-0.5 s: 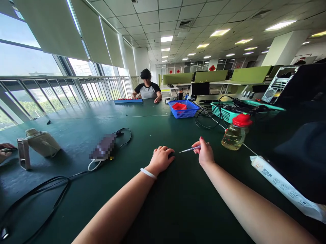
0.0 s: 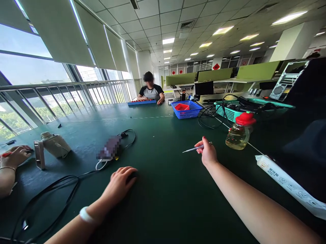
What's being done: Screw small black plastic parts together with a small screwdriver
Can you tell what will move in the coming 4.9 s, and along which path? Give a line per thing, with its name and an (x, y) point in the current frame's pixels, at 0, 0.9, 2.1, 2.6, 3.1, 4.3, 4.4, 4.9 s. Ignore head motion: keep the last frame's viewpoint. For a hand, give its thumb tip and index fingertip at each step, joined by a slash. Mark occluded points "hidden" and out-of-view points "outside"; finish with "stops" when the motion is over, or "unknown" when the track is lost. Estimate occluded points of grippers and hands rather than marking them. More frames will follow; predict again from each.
small black plastic part: (131, 176) (95, 183) (95, 183) (95, 183) (95, 183) (97, 180) (99, 180) (98, 183)
left hand: (134, 177)/(137, 171) (83, 175)/(88, 167) (87, 181)/(96, 175) (89, 178)/(95, 174) (93, 180)/(100, 176) (99, 179)/(97, 173) (101, 179)/(98, 173) (103, 181)/(96, 176)

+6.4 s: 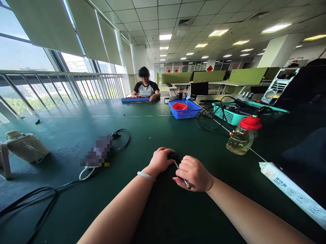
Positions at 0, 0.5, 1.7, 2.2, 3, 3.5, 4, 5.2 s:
small silver screwdriver: (182, 176) (180, 176) (179, 175) (184, 168) (185, 166) (186, 165) (185, 166) (191, 154)
right hand: (173, 176)/(180, 180) (173, 173)/(180, 179) (174, 171)/(176, 176) (178, 163)/(179, 170) (180, 160)/(181, 169) (180, 160)/(182, 169) (180, 161)/(182, 169) (189, 144)/(189, 155)

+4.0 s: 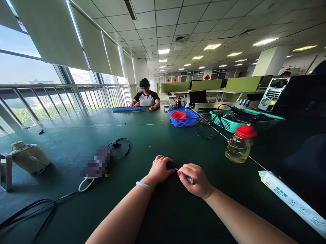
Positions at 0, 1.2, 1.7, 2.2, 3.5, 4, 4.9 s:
small silver screwdriver: (185, 176) (190, 164) (190, 162) (191, 162) (187, 174) (180, 183) (187, 168)
right hand: (180, 170)/(182, 179) (188, 154)/(189, 165) (190, 152)/(189, 163) (191, 152)/(190, 162) (184, 172)/(183, 178) (177, 180)/(177, 185) (182, 167)/(183, 167)

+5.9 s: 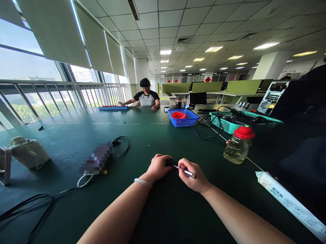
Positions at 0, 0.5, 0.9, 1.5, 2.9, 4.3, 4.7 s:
small silver screwdriver: (185, 171) (189, 164) (188, 166) (188, 164) (186, 166) (189, 159) (189, 159)
left hand: (172, 168)/(173, 159) (171, 168)/(172, 160) (171, 168)/(172, 159) (171, 168)/(172, 159) (172, 169)/(172, 159) (176, 175)/(176, 164) (176, 175)/(176, 165)
right hand: (181, 169)/(180, 170) (184, 160)/(186, 162) (183, 163)/(184, 164) (184, 162)/(186, 163) (182, 163)/(181, 163) (187, 154)/(187, 159) (185, 155)/(185, 160)

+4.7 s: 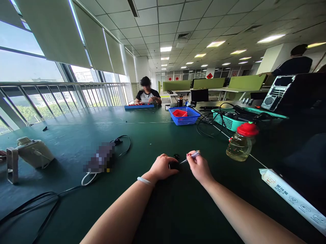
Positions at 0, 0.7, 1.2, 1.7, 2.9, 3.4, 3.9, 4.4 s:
small silver screwdriver: (191, 157) (192, 157) (191, 157) (188, 160) (179, 174) (189, 161) (188, 160) (194, 154)
left hand: (178, 173)/(178, 163) (178, 173)/(179, 162) (179, 172)/(179, 162) (178, 172)/(179, 162) (175, 170)/(179, 164) (179, 173)/(179, 162) (179, 168)/(180, 158) (169, 160)/(168, 158)
right hand: (186, 153)/(187, 158) (187, 153)/(188, 158) (186, 153)/(188, 159) (185, 157)/(185, 163) (177, 171)/(177, 176) (186, 158)/(185, 164) (183, 158)/(183, 162) (189, 151)/(190, 154)

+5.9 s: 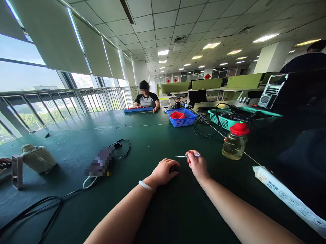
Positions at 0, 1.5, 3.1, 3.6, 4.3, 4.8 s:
small black plastic part: (174, 168) (93, 197) stops
left hand: (177, 174)/(180, 167) (88, 190)/(89, 184) (92, 188)/(100, 185) unknown

